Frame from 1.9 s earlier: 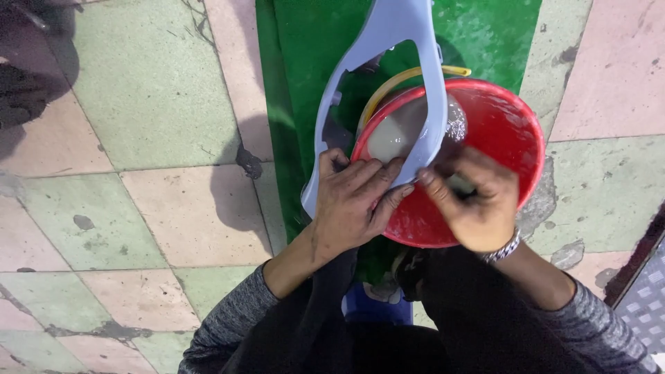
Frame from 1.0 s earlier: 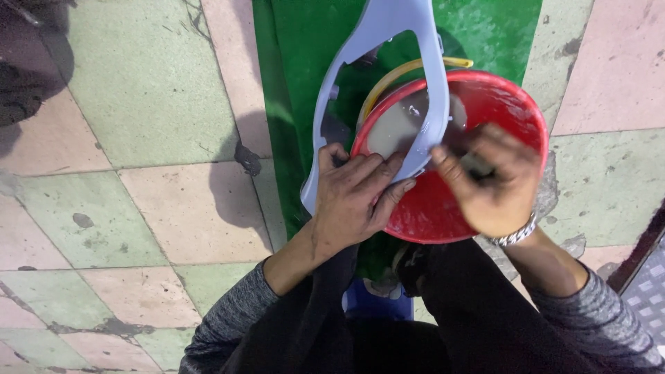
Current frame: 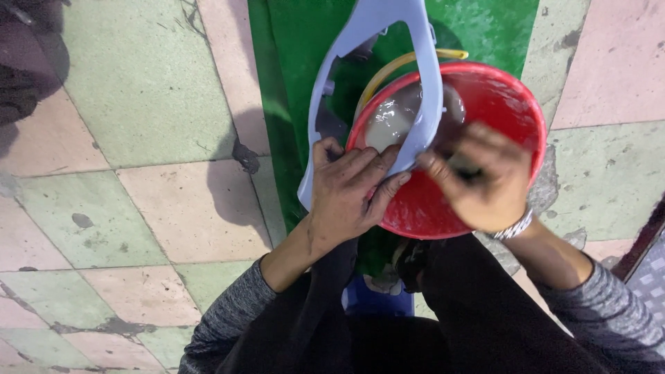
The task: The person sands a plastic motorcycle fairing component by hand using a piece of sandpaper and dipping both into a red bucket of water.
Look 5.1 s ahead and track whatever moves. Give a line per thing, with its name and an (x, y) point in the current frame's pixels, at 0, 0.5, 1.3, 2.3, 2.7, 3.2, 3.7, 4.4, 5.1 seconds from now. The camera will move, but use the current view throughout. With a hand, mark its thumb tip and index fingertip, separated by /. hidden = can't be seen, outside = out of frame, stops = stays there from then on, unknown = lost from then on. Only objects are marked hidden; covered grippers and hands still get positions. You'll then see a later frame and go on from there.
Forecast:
light blue plastic fairing: (372, 91) (371, 90) (377, 92) (383, 90) (408, 95) (406, 93) stops
dark gray sandpaper piece: (460, 166) (454, 168) (443, 165) (487, 155) (480, 157) (459, 182) (462, 182) (472, 168) (475, 162)
left hand: (407, 178)/(403, 148) (405, 178)/(403, 148) (403, 179)/(404, 151) (394, 193)/(392, 164) (411, 192)/(411, 158) (412, 186)/(409, 157) stops
right hand: (420, 154)/(437, 160) (417, 162)/(430, 166) (402, 164)/(433, 177) (470, 146)/(470, 150) (455, 150)/(475, 148) (428, 170)/(444, 177) (432, 164)/(445, 175) (446, 154)/(460, 162) (443, 152)/(458, 159)

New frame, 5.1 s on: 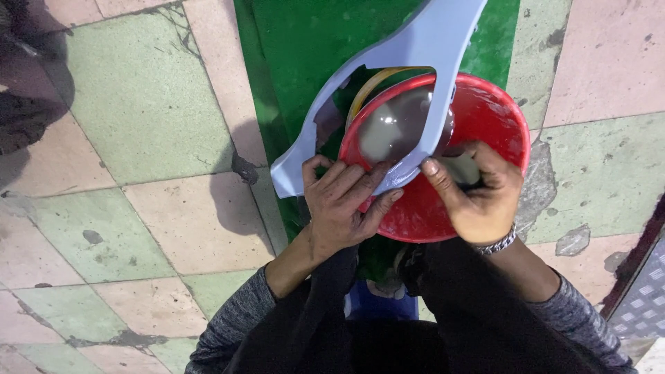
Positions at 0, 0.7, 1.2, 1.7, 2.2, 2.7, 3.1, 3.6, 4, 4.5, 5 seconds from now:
light blue plastic fairing: (383, 104) (387, 105) (386, 119) outside (560, 198) (497, 167) (499, 153) (551, 179) (520, 184) (532, 168) (522, 160)
dark gray sandpaper piece: (457, 168) (466, 128) hidden hidden hidden hidden hidden hidden hidden (438, 163) (425, 156)
left hand: (399, 193)/(393, 166) (398, 194)/(393, 166) (396, 197)/(394, 172) outside (413, 143)/(406, 152) (418, 146)/(414, 114) (417, 143)/(420, 118) (390, 145)/(393, 141) (402, 158)/(410, 143) (450, 161)/(448, 137) (390, 108)/(388, 110)
right hand: (426, 160)/(441, 166) (447, 134)/(462, 121) (434, 175)/(441, 142) outside/(608, 347) (469, 225)/(495, 206) (429, 217)/(445, 193) (437, 197)/(447, 169) (501, 227)/(509, 209) (454, 232)/(470, 211) (458, 222)/(479, 196) (448, 208)/(465, 187)

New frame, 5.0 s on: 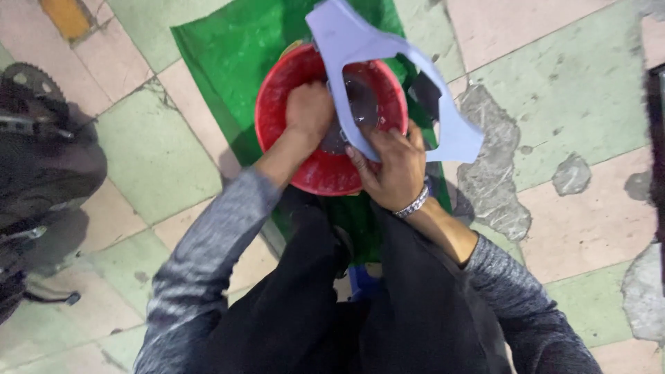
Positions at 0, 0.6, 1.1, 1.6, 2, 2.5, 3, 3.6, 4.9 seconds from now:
light blue plastic fairing: (390, 88) (388, 86) (391, 89) (388, 85) (387, 85) (389, 82) (395, 82) (393, 83) (457, 104)
dark gray sandpaper piece: (316, 113) (301, 110) (322, 103) (330, 110) (345, 134) (334, 107) (343, 113) (347, 79) (409, 107)
left hand: (324, 99)/(326, 103) (323, 109)/(319, 97) (334, 97)/(330, 104) (339, 114)/(338, 100) (352, 127)/(332, 105) (336, 97)/(330, 98) (362, 120)/(350, 102) (333, 109)/(350, 85) (376, 145)/(413, 123)
right hand: (347, 149)/(357, 128) (349, 149)/(358, 131) (349, 146)/(360, 137) (351, 144)/(363, 133) (357, 150)/(366, 136) (356, 146)/(368, 135) (361, 145)/(372, 133) (360, 141)/(371, 125) (420, 166)/(438, 163)

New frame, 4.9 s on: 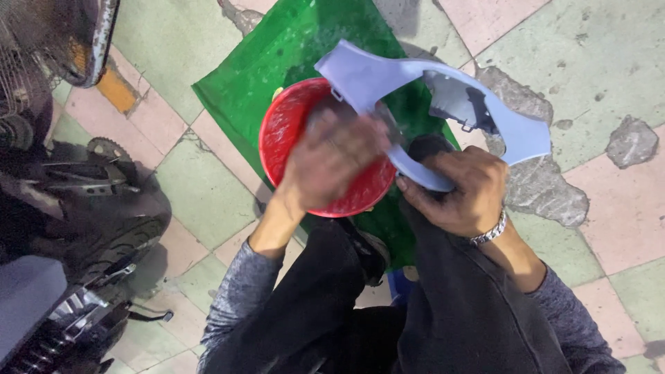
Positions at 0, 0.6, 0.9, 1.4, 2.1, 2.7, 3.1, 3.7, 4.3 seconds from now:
dark gray sandpaper piece: (382, 125) (401, 145) (372, 97) (396, 140) (398, 135) (361, 83) (359, 77) (396, 125) (404, 148)
left hand: (357, 168)/(390, 139) (363, 180)/(394, 147) (353, 150)/(379, 115) (373, 176)/(403, 150) (369, 177)/(396, 143) (351, 143)/(376, 106) (351, 133)/(376, 104) (369, 170)/(400, 139) (375, 185)/(407, 153)

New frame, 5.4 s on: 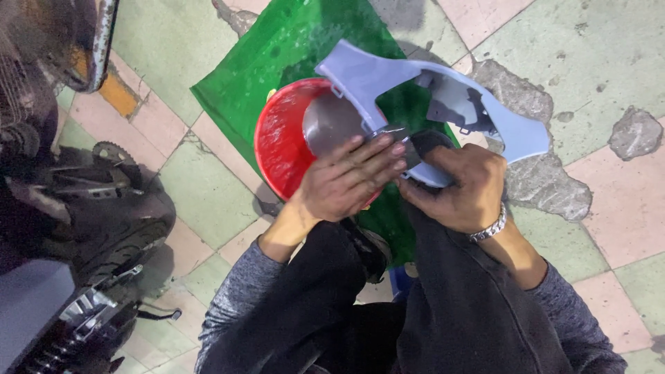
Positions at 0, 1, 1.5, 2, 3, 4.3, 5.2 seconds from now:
light blue plastic fairing: (429, 111) (426, 108) (425, 111) (424, 109) (434, 110) (413, 94) (403, 95)
dark gray sandpaper piece: (397, 149) (349, 81) (384, 134) (370, 109) (352, 66) (364, 95) (375, 122)
left hand: (372, 175)/(400, 146) (334, 129)/(355, 103) (366, 171)/(394, 142) (334, 128)/(359, 104) (356, 116)/(369, 87) (358, 136)/(375, 105) (357, 161)/(383, 133)
right hand: (398, 180)/(424, 169) (397, 173)/(423, 171) (396, 180)/(421, 172) (396, 175)/(422, 172) (396, 169)/(426, 167) (383, 158)/(406, 157) (378, 158)/(405, 155)

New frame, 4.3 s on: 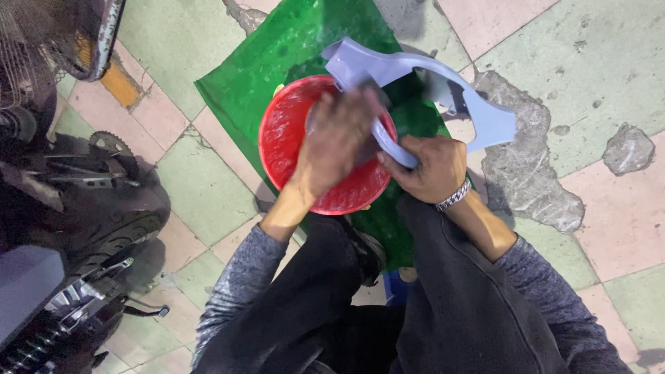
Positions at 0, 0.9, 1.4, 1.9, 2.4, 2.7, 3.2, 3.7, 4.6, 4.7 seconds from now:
light blue plastic fairing: (418, 99) (407, 100) (407, 92) (406, 101) (406, 99) stops
dark gray sandpaper piece: (370, 97) (379, 123) (376, 100) (346, 69) (351, 68) (385, 139) (386, 135) (377, 106) (376, 116) (372, 110)
left hand: (361, 137)/(380, 107) (359, 162)/(386, 135) (347, 137)/(370, 103) (346, 131)/(367, 88) (342, 141)/(362, 90) (363, 174)/(390, 148) (371, 170)/(394, 146) (355, 150)/(378, 116) (360, 164)/(385, 131) (352, 154)/(380, 120)

